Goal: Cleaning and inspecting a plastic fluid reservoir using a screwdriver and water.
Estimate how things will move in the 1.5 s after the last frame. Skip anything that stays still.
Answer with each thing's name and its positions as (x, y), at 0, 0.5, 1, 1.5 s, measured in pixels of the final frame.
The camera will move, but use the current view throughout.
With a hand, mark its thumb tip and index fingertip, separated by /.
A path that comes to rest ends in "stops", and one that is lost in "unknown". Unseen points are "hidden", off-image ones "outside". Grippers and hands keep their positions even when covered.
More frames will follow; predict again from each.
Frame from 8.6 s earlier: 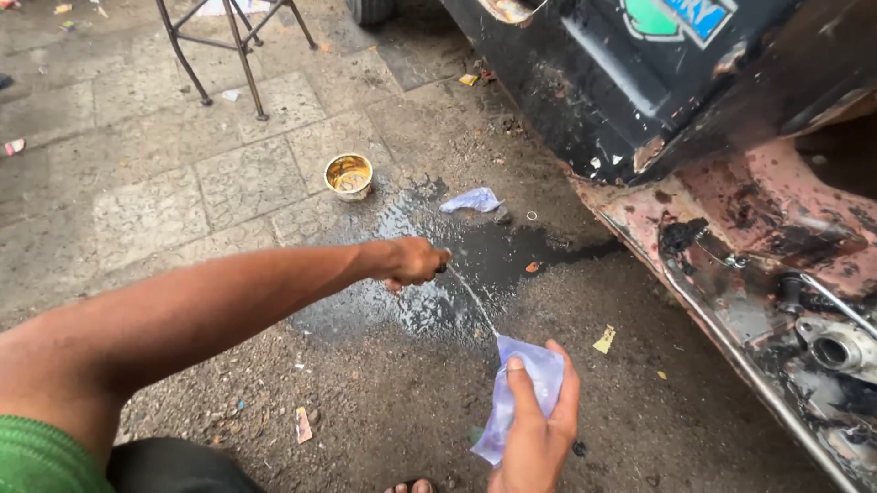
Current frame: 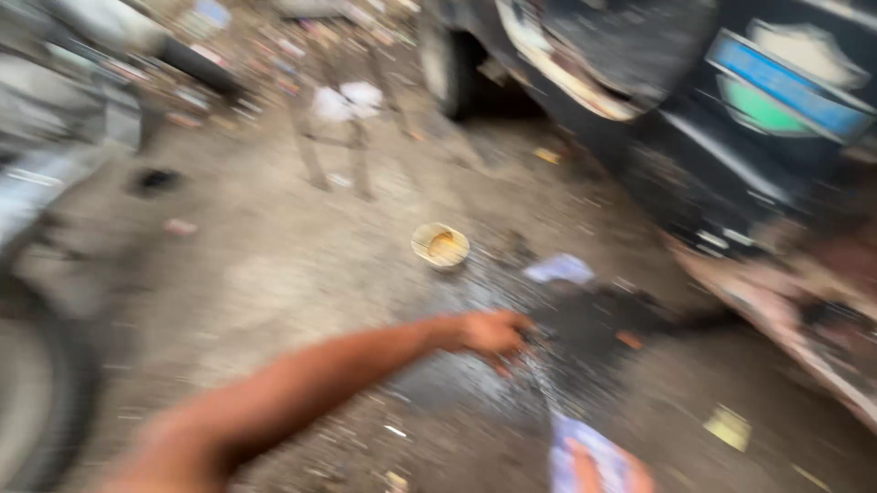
translucent purple plastic water pouch: hidden (583, 465) (581, 462) (608, 464)
left hand: (537, 347)/(536, 348) (507, 346)/(523, 335) (525, 301)/(519, 340) (513, 335)/(520, 339)

